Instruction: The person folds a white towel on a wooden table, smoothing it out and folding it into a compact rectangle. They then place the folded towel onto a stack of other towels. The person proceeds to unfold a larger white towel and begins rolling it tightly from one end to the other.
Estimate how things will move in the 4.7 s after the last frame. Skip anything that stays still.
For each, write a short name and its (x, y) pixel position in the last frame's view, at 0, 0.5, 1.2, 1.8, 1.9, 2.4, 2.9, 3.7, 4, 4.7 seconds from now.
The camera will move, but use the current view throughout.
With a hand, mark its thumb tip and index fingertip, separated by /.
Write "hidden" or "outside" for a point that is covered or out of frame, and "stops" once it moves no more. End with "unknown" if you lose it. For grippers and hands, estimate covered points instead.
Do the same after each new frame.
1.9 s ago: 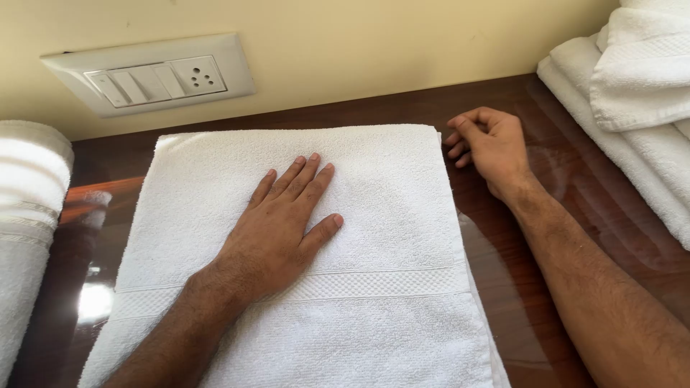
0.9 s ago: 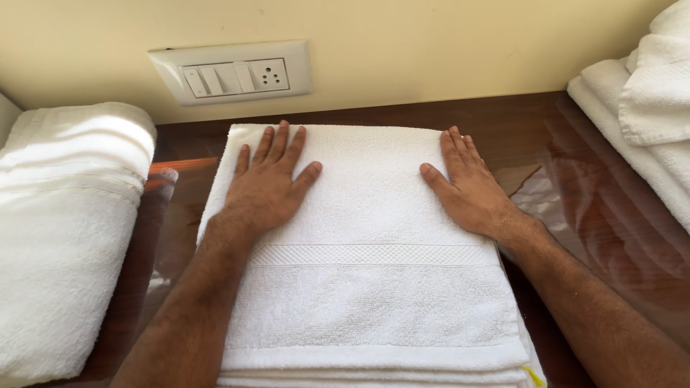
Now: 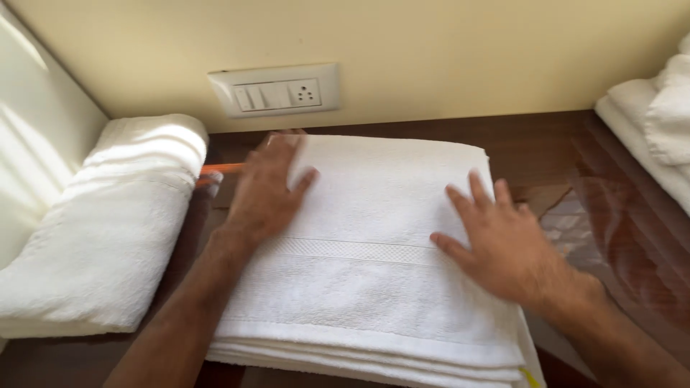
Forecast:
white towel with woven band: (372, 237) (398, 207) (400, 198) stops
left hand: (307, 166)/(283, 125) (361, 183)/(344, 146) (386, 223)/(387, 186) (338, 231)/(327, 187) (337, 229)/(325, 186) (323, 219)/(299, 179) (310, 222)/(293, 183) (375, 252)/(354, 203) (368, 249)/(343, 199) (364, 255)/(342, 205)
right hand: (438, 238)/(462, 186) (453, 210)/(461, 170) (407, 228)/(404, 189) (431, 233)/(454, 187) (434, 234)/(465, 185) (470, 225)/(505, 183) (497, 205)/(551, 179) (403, 255)/(419, 205) (415, 257)/(439, 205) (444, 252)/(473, 207)

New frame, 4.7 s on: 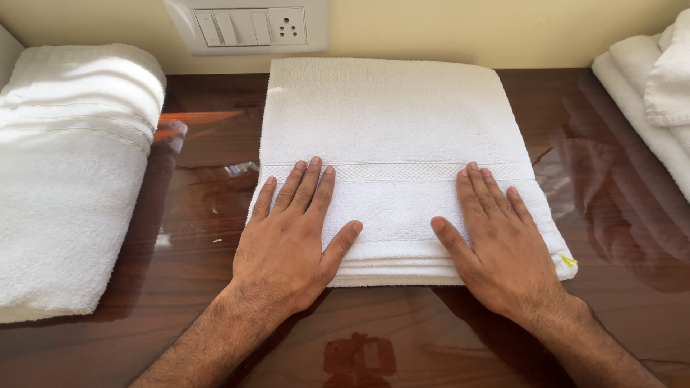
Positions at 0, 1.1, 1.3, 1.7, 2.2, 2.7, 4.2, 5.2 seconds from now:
white towel with woven band: (397, 165) (397, 165) (395, 168) (396, 211) (395, 202) stops
left hand: (353, 228)/(327, 170) (316, 210)/(281, 157) (317, 213)/(275, 162) (323, 275)/(275, 223) (376, 195)/(373, 147) (365, 177)/(340, 126) (316, 157)/(263, 108) (292, 148)/(246, 111)
right hand: (440, 226)/(470, 177) (496, 205)/(547, 177) (497, 207)/(548, 175) (519, 253)/(562, 210) (393, 202)/(388, 150) (390, 180)/(399, 132) (460, 163)/(492, 125) (479, 156)/(510, 121)

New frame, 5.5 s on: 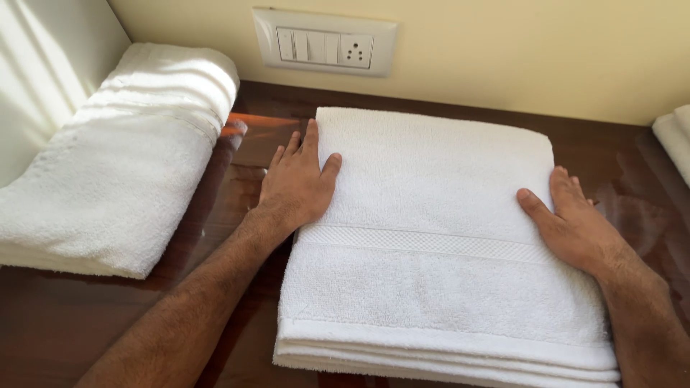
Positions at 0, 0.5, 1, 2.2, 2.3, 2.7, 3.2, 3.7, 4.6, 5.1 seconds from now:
left hand: (336, 157)/(308, 123) (323, 149)/(303, 119) (433, 164)/(434, 125) (377, 119)/(349, 91) (374, 118)/(347, 90) (366, 117)/(336, 92) (352, 114)/(321, 92) (411, 135)/(403, 104) (392, 140)/(375, 105) (376, 133)/(356, 101)
right hand: (526, 193)/(564, 170) (544, 194)/(583, 177) (442, 164)/(444, 131) (493, 142)/(511, 120) (496, 142)/(514, 120) (493, 143)/(525, 121) (528, 144)/(546, 135) (455, 147)/(462, 112) (467, 148)/(483, 121) (499, 151)/(518, 127)

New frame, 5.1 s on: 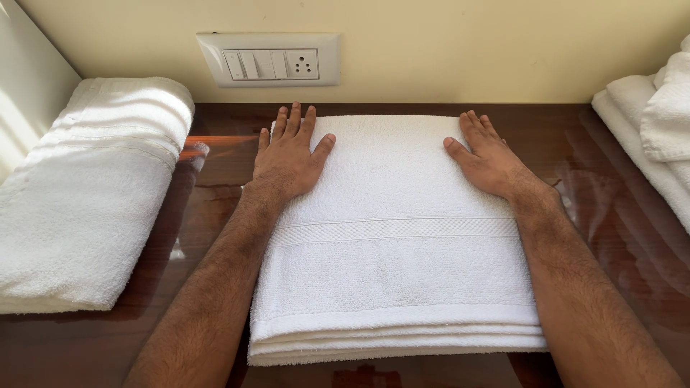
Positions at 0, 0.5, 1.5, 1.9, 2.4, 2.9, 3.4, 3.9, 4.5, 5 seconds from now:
left hand: (331, 138)/(309, 109) (315, 134)/(289, 108) (321, 130)/(294, 101) (385, 177)/(383, 142) (358, 195)/(347, 155) (338, 216)/(328, 174) (376, 251)/(362, 201) (373, 276)/(368, 224) (363, 286)/(358, 231) (358, 291)/(354, 240)
right hand: (451, 140)/(467, 115) (468, 138)/(485, 121) (469, 132)/(493, 116) (391, 175)/(394, 141) (425, 188)/(448, 150) (444, 196)/(468, 160) (413, 225)/(426, 181) (402, 267)/(410, 212) (455, 279)/(465, 225) (486, 293)/(493, 234)

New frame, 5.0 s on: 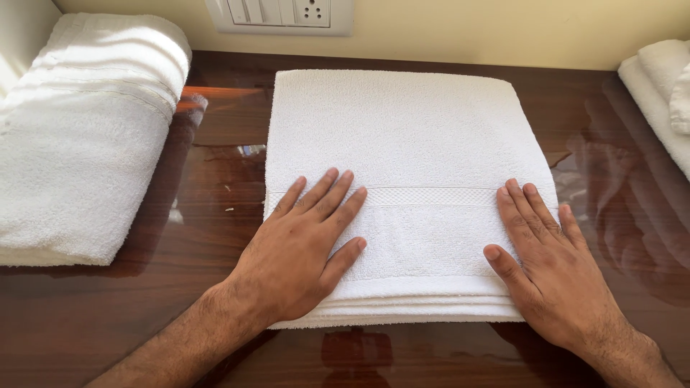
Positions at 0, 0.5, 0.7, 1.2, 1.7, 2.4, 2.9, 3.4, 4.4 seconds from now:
white towel with woven band: (408, 186) (408, 186) (408, 186) (404, 185) (410, 191) (416, 183) (450, 190) (440, 129) (413, 168)
left hand: (359, 242)/(357, 192) (353, 332)/(351, 235) (344, 336)/(345, 232) (298, 297)/(347, 249) (291, 289)/(293, 241) (256, 224)/(231, 184) (150, 97)/(127, 58) outside (322, 85)/(294, 47)
right hand: (492, 251)/(503, 192) (497, 272)/(507, 209) (493, 320)/(504, 216) (507, 320)/(510, 246) (526, 315)/(525, 269) (579, 271)/(593, 237) unknown

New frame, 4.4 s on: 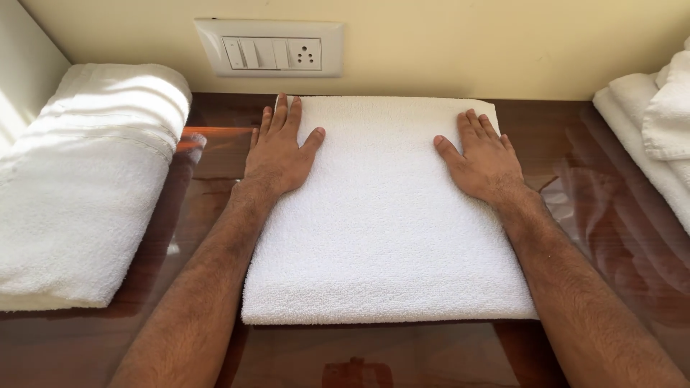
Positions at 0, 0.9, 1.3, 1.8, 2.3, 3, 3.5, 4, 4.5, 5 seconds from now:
left hand: (319, 132)/(295, 99) (387, 275)/(372, 222) (364, 264)/(332, 214) (335, 243)/(300, 200) (329, 245)/(294, 201) (311, 238)/(282, 200) (314, 229)/(287, 193) (400, 230)/(389, 190) (378, 215)/(350, 175) (348, 202)/(317, 167)
right hand: (442, 142)/(466, 117) (399, 267)/(399, 219) (418, 263)/(424, 218) (442, 248)/(459, 210) (461, 240)/(483, 206) (496, 235)/(521, 207) (502, 234)/(529, 203) (430, 231)/(429, 193) (452, 223)/(460, 188) (468, 217)/(476, 184)

